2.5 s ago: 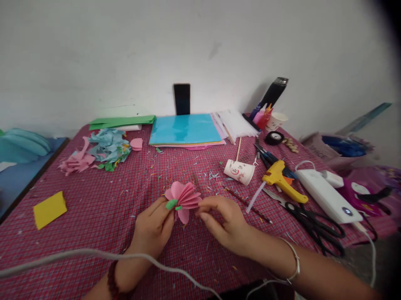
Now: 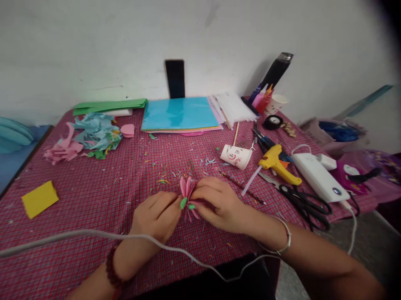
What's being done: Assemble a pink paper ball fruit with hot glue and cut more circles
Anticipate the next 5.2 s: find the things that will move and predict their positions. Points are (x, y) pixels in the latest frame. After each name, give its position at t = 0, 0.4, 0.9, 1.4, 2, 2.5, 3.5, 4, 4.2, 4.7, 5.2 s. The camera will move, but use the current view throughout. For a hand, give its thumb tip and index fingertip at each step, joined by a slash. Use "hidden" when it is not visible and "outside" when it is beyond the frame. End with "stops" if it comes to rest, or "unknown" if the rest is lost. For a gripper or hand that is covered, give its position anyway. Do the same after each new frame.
pink paper ball fruit with green leaves: (188, 199) (189, 204) (191, 208) (192, 198) (190, 198) (187, 195) (185, 191) (183, 188) (183, 190) (180, 188) (184, 190)
left hand: (178, 205)/(185, 204) (186, 207)/(190, 212) (180, 202)/(180, 203) (198, 223)/(189, 205) (185, 200)/(188, 201) (175, 197)/(177, 194) (187, 206)/(187, 195) (174, 196)/(178, 204) (172, 196)/(178, 201) (172, 195)/(177, 200) (179, 203)/(183, 206)
right hand: (194, 203)/(189, 203) (198, 203)/(195, 210) (193, 200)/(195, 203) (196, 193)/(197, 196) (196, 197)/(195, 198) (193, 194)/(199, 198) (193, 194)/(188, 196) (196, 207)/(195, 201) (209, 193)/(206, 200) (200, 201)/(191, 200) (196, 200)/(188, 198)

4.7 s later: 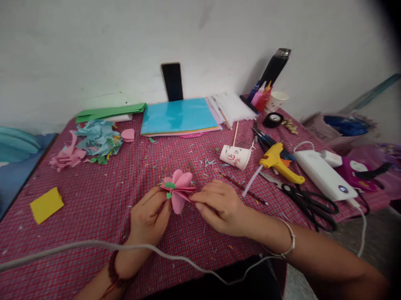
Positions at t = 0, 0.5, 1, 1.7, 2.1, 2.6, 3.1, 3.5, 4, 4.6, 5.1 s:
pink paper ball fruit with green leaves: (179, 191) (183, 192) (183, 202) (178, 193) (175, 193) (175, 192) (186, 201) (186, 204) (175, 194) (188, 201) (178, 198)
left hand: (170, 198)/(176, 203) (179, 206)/(182, 209) (180, 201)/(185, 206) (167, 195)/(169, 192) (168, 190)/(165, 192) (168, 191)/(165, 192) (179, 206)/(185, 206) (187, 209)/(191, 210) (175, 199)/(176, 199) (180, 205)/(185, 210) (170, 201)/(174, 206)
right hand: (198, 204)/(190, 203) (195, 203)/(186, 201) (195, 209)/(189, 206) (201, 202)/(195, 207) (202, 204)/(192, 206) (200, 201)/(190, 200) (192, 202)/(190, 205) (191, 213)/(192, 212) (197, 198)/(195, 196) (194, 204)/(198, 212) (202, 196)/(198, 190)

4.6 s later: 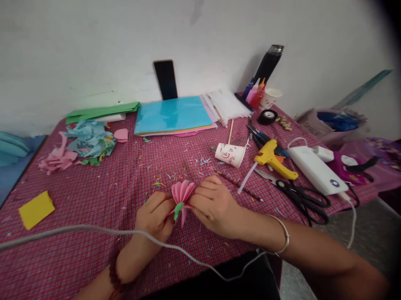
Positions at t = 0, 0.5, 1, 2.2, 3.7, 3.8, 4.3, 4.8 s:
pink paper ball fruit with green leaves: (182, 200) (172, 198) (178, 202) (179, 208) (184, 194) (183, 195) (176, 189) (176, 190)
left hand: (174, 205)/(180, 210) (164, 201)/(168, 206) (170, 204)/(174, 211) (170, 200)/(167, 212) (172, 199)/(174, 205) (168, 197)/(173, 200) (161, 197)/(169, 192) (162, 187)/(166, 179)
right hand: (188, 203)/(193, 211) (195, 195)/(191, 190) (190, 201)/(185, 201) (185, 204)/(192, 208) (194, 188)/(192, 194) (192, 190)/(191, 195) (190, 189)/(191, 191) (189, 179)/(185, 177)

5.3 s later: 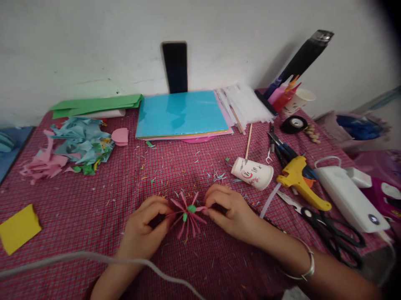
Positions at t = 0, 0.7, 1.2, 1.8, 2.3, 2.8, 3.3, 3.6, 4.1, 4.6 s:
pink paper ball fruit with green leaves: (187, 213) outside hidden hidden hidden hidden hidden outside hidden hidden
left hand: (173, 215)/(174, 221) outside unknown
right hand: (204, 209)/(209, 214) outside unknown

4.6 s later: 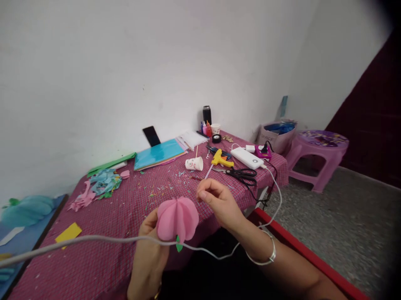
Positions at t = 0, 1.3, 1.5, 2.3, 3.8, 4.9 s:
pink paper ball fruit with green leaves: (177, 220) (151, 197) (156, 196) (155, 199) (166, 228) (177, 228)
large black-handled scissors: (239, 174) (239, 174) (239, 174) (238, 174) (209, 215) (217, 212)
left hand: (175, 214)/(173, 208) (150, 204)/(150, 206) (150, 205)/(150, 205) (151, 207)/(152, 206) (161, 212)/(155, 220) (169, 209)/(165, 220)
right hand: (199, 192)/(201, 196) (225, 167)/(222, 168) (242, 158)/(237, 157) (248, 177)/(235, 170) (219, 232)/(196, 203) (230, 217)/(204, 201)

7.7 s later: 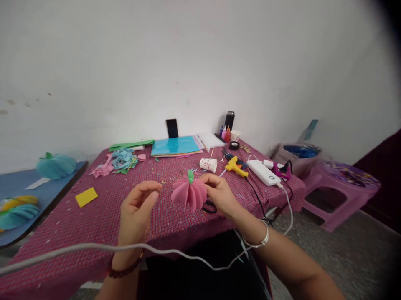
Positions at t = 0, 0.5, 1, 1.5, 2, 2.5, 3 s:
pink paper ball fruit with green leaves: (189, 192) (189, 199) (189, 204) (190, 212) (190, 201) (188, 202) (192, 211)
left hand: (156, 191)/(158, 188) (172, 202)/(168, 198) (182, 205)/(189, 205) (184, 207)/(190, 213) (179, 205)/(183, 206) (175, 206)/(181, 206) (177, 211)/(184, 212)
right hand: (196, 185)/(197, 188) (198, 191)/(197, 196) (193, 199)/(192, 203) (197, 203)/(196, 211) (205, 209)/(201, 207) (201, 197)/(203, 189) (200, 205)/(195, 208)

